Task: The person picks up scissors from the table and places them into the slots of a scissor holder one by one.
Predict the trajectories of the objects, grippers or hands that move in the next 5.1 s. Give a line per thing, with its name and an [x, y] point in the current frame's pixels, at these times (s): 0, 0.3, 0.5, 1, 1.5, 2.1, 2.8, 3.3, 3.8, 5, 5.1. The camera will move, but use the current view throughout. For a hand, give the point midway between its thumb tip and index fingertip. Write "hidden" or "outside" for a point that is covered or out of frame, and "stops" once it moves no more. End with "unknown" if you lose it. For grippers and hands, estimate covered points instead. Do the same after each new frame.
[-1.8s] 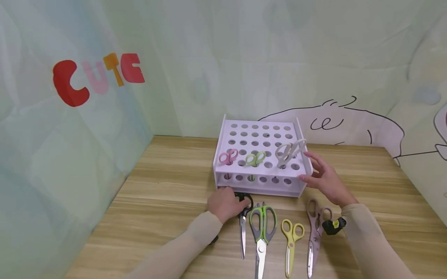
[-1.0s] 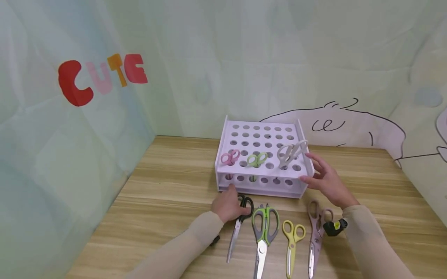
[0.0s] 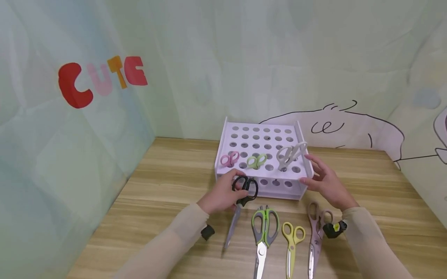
black-handled scissors: [240, 205] [239, 191] [237, 175] [230, 149] [223, 131] [216, 125] [220, 131] [226, 138] [228, 145] [231, 150] [231, 150]
left hand: [239, 184] [236, 168] [230, 154] [215, 129] [203, 116] [194, 113] [205, 117] [215, 125] [219, 135] [225, 139] [225, 138]

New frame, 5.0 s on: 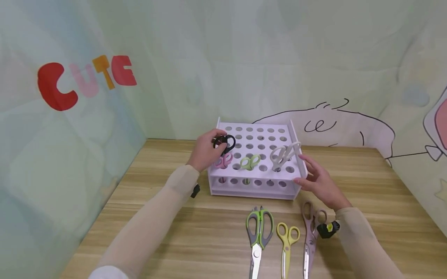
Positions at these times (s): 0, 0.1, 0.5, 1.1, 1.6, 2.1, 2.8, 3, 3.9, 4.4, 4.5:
left hand: [218, 139] [218, 139] [214, 137] [222, 153] [234, 183] [244, 207] [250, 218] [251, 219] [252, 225] [253, 219] [252, 218]

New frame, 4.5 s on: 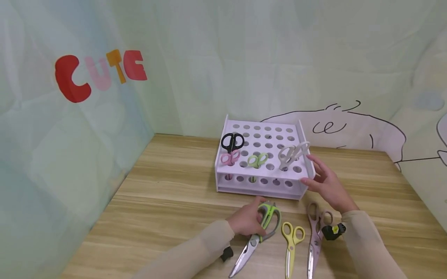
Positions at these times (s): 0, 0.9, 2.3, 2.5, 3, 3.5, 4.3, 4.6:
large green and gray kitchen shears: [257, 236] [258, 220] [252, 155] [250, 147] [244, 133] [241, 125] [255, 132] [259, 136]
left hand: [257, 216] [253, 194] [233, 131] [228, 123] [215, 116] [214, 110] [237, 115] [245, 120]

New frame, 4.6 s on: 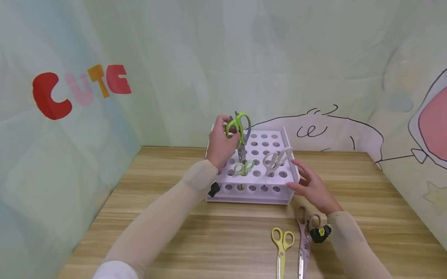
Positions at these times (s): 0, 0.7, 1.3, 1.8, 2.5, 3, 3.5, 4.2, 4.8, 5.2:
large green and gray kitchen shears: [241, 143] [244, 152] stops
left hand: [228, 128] [234, 137] [235, 139] [234, 135] [236, 139] [242, 161] [251, 190] [271, 211] [276, 232] [274, 239]

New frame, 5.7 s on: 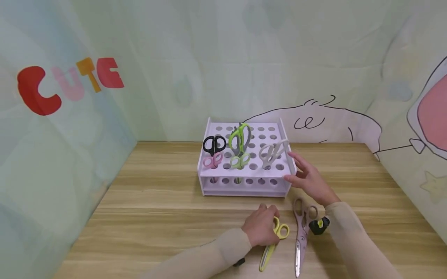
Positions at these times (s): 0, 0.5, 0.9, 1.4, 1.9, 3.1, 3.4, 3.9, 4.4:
yellow scissors: [273, 242] [271, 239] [269, 236] [269, 231] [269, 229] [268, 182] [258, 153] [252, 129] [248, 119]
left hand: [268, 228] [268, 225] [266, 223] [266, 221] [266, 219] [261, 168] [248, 140] [238, 118] [234, 109]

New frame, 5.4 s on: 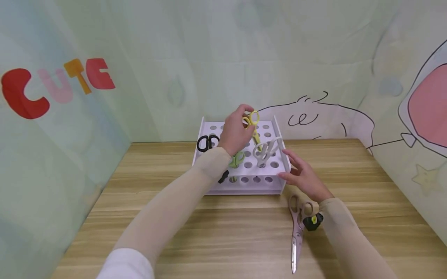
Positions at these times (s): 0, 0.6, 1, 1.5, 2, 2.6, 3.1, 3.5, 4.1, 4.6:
yellow scissors: [254, 131] [260, 136] [262, 140] [263, 144] [261, 146] [261, 146] [259, 149] stops
left hand: [244, 118] [253, 129] [255, 133] [255, 139] [253, 139] [254, 140] [252, 144] [251, 147] [252, 137] [246, 124]

